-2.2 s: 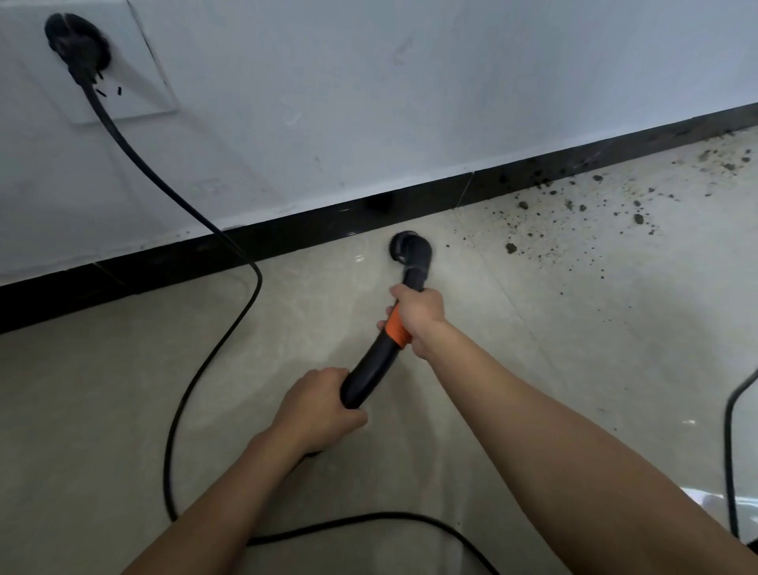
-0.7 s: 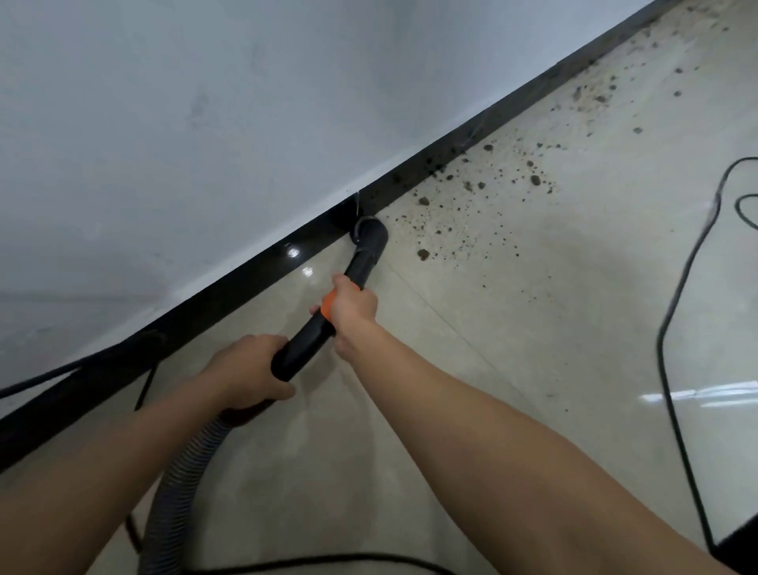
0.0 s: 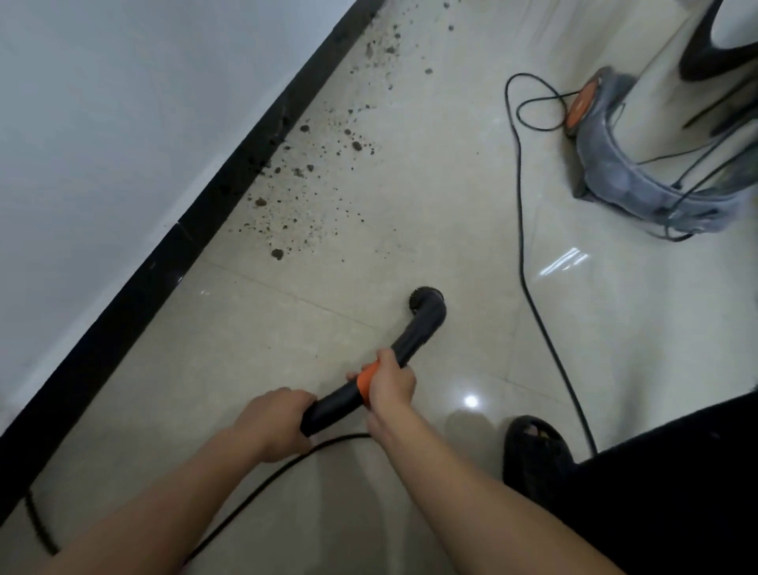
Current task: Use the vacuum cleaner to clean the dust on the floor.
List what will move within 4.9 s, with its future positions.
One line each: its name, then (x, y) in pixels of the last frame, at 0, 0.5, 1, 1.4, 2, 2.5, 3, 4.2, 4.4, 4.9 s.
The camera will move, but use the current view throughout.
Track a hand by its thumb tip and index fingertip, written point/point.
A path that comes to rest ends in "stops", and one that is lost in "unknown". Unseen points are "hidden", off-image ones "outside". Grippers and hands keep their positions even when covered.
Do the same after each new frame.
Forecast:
black vacuum wand with orange collar and round brush: (368, 381) (371, 283) (348, 271) (350, 307) (316, 305) (303, 342) (283, 377) (200, 410) (153, 548) (250, 384)
left hand: (307, 440)/(313, 421) (344, 350)/(331, 338) (327, 347)/(314, 334) (325, 389)/(315, 370) (288, 388)/(270, 369) (274, 427)/(269, 405) (236, 469)/(236, 444) (149, 516)/(145, 488) outside (191, 468)/(197, 444)
right hand: (376, 356)/(374, 362) (365, 259)/(366, 267) (339, 248)/(343, 255) (348, 284)/(351, 290) (314, 284)/(316, 290) (300, 315)/(302, 320) (284, 348)/(286, 354) (190, 375)/(204, 382) (147, 503)/(169, 510) (243, 348)/(255, 362)

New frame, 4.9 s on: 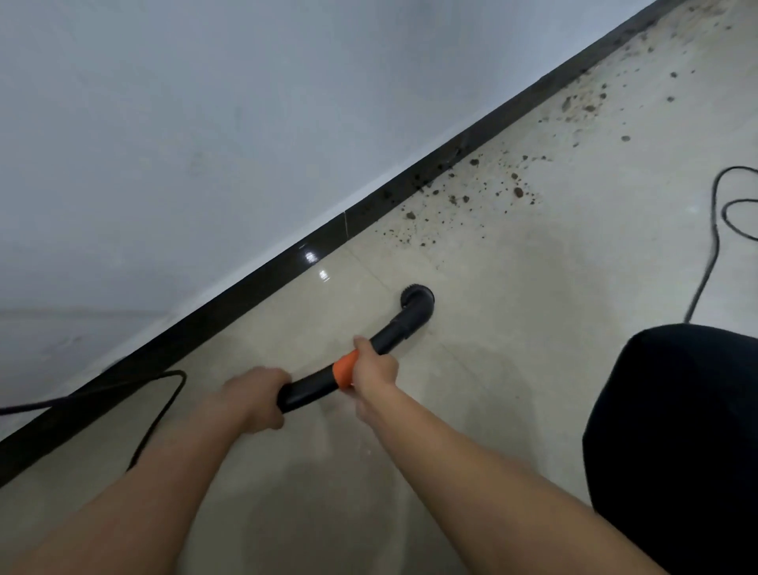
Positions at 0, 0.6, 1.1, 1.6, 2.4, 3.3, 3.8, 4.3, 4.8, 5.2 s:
black vacuum wand with orange collar and round brush: (346, 370) (407, 276) (404, 269) (402, 307) (404, 322) (423, 249) (407, 241) (404, 320) (433, 236) (440, 207)
left hand: (277, 416)/(288, 398) (376, 332)/(366, 317) (403, 339)/(385, 335) (385, 381)/(377, 370) (360, 368)/(361, 353) (383, 289)/(377, 276) (371, 288)/(365, 273) (352, 321)/(362, 317) (386, 271)/(386, 260) (399, 247)/(400, 237)
right hand: (353, 337)/(356, 352) (406, 253)/(407, 263) (389, 253)/(394, 260) (392, 285)/(398, 292) (413, 293)/(412, 307) (423, 227)/(427, 238) (403, 220)/(409, 229) (416, 298)/(415, 314) (431, 215)/(435, 229) (433, 190)/(439, 199)

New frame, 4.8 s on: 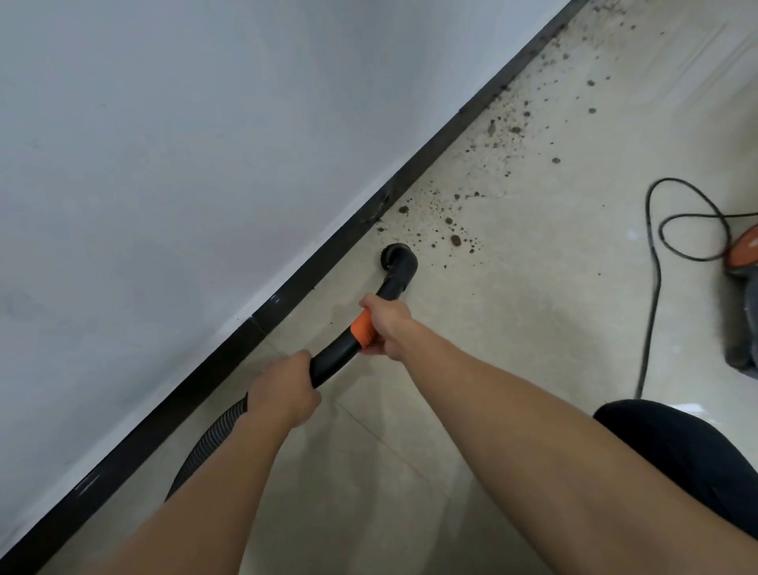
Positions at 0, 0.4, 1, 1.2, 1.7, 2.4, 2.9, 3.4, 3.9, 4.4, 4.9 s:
black vacuum wand with orange collar and round brush: (364, 328) (368, 287) (329, 453) (299, 483) (312, 372) (426, 343) (426, 337) (437, 301) (413, 270) (402, 338) (416, 273)
left hand: (311, 387)/(311, 371) (326, 347)/(325, 335) (255, 509)/(268, 483) (226, 548)/(239, 515) (274, 455)/(268, 430) (363, 377)/(367, 363) (366, 378)/(371, 364) (401, 352)/(399, 337) (395, 328)/(387, 314) (350, 389)/(355, 366) (373, 321)/(374, 304)
right hand: (358, 303)/(367, 312) (357, 266)/(367, 272) (340, 415)/(345, 430) (309, 441)/(312, 454) (303, 342)/(311, 349) (430, 318)/(434, 328) (425, 313)/(430, 322) (431, 277)/(436, 285) (398, 250)/(405, 258) (405, 309)/(411, 320) (407, 252)/(416, 259)

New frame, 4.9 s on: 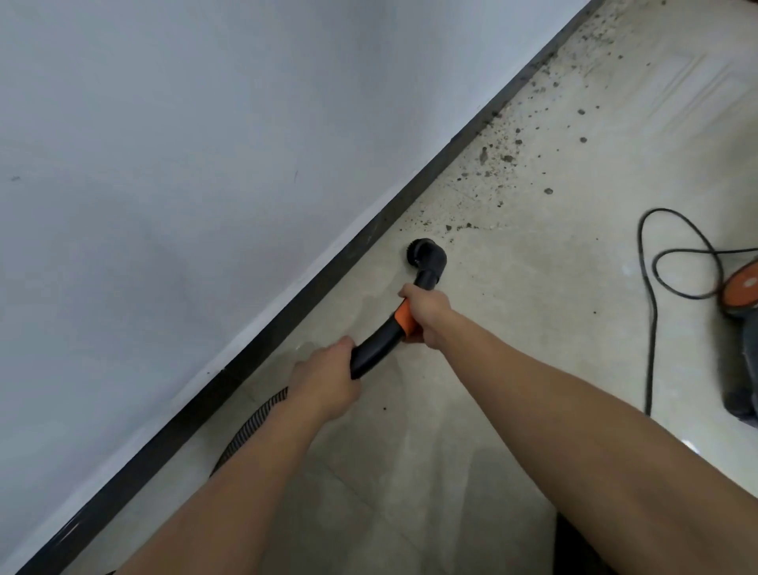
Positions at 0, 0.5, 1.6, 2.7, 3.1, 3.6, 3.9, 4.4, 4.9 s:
black vacuum wand with orange collar and round brush: (406, 318) (349, 384) (333, 479) (620, 377) (513, 370) (465, 303) (518, 290) (482, 270) (441, 249)
left hand: (359, 374)/(360, 355) (282, 421)/(291, 406) (252, 539)/(267, 516) (514, 439)/(511, 406) (435, 493)/(425, 452) (416, 421)/(402, 395) (458, 382)/(436, 357) (446, 378)/(428, 355) (419, 363)/(398, 345)
right hand: (397, 293)/(406, 299) (351, 353)/(356, 368) (338, 437)/(343, 457) (596, 362)/(595, 366) (489, 366)/(495, 371) (446, 301)/(449, 307) (495, 288)/(494, 292) (458, 269)/(461, 278) (422, 250)/(427, 257)

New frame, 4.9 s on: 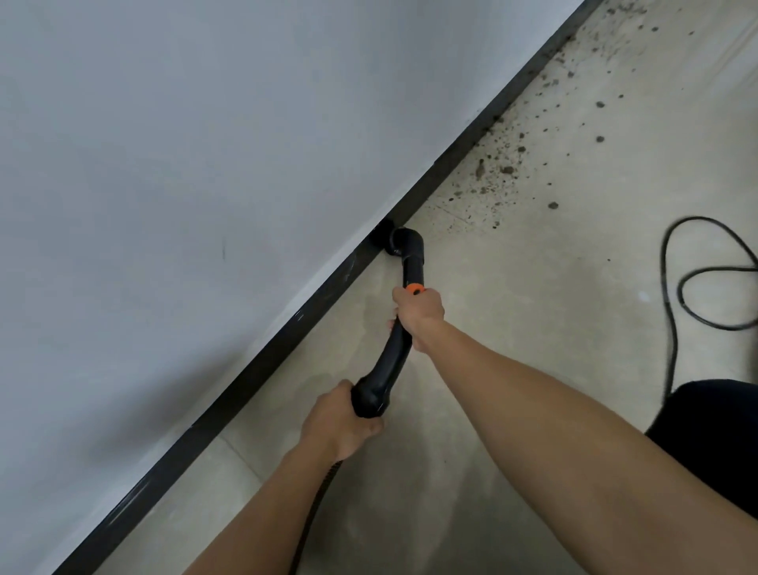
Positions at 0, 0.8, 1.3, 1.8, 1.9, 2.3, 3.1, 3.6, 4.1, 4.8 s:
black vacuum wand with orange collar and round brush: (412, 293) (408, 296) (512, 275) (448, 238) (453, 240) (440, 273) (599, 283) (561, 244) (521, 240) (462, 219)
left hand: (381, 423)/(364, 399) (355, 403)/(340, 388) (445, 358)/(427, 343) (415, 355)/(403, 328) (412, 355)/(403, 330) (379, 381)/(376, 357) (488, 332)/(487, 309) (484, 322)/(473, 303) (473, 346)/(461, 319) (429, 325)/(415, 304)
right hand: (395, 293)/(404, 297) (391, 295)/(397, 302) (492, 274)/(495, 282) (433, 239)/(439, 247) (436, 242)/(441, 250) (423, 272)/(429, 280) (578, 275)/(576, 288) (539, 241)/(541, 253) (503, 239)/(508, 248) (446, 221)/(453, 229)

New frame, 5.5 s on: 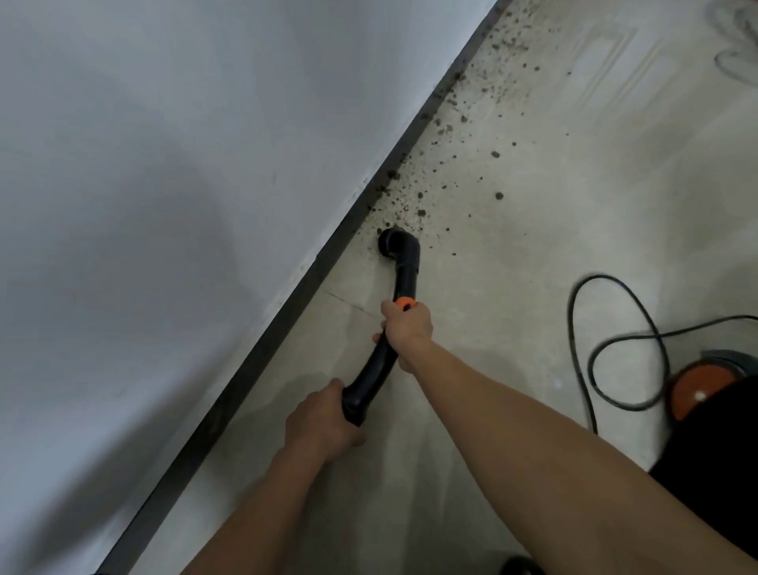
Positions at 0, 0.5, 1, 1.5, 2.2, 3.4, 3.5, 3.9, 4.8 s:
black vacuum wand with orange collar and round brush: (404, 306) (388, 291) (380, 312) (430, 293) (427, 288) (411, 251) (401, 277) (312, 393) (464, 261)
left hand: (364, 432)/(347, 405) (358, 429)/(347, 398) (347, 451)/(342, 418) (382, 410)/(373, 382) (375, 394)/(364, 365) (413, 381)/(389, 356) (405, 419)/(379, 387) (225, 551)/(239, 508) (398, 362)/(392, 335)
right hand: (386, 305)/(393, 310) (369, 291)/(376, 296) (362, 312)/(371, 317) (414, 290)/(421, 299) (406, 280)/(415, 290) (391, 257)/(399, 264) (382, 281)/(391, 287) (289, 389)/(303, 394) (443, 260)/(445, 270)

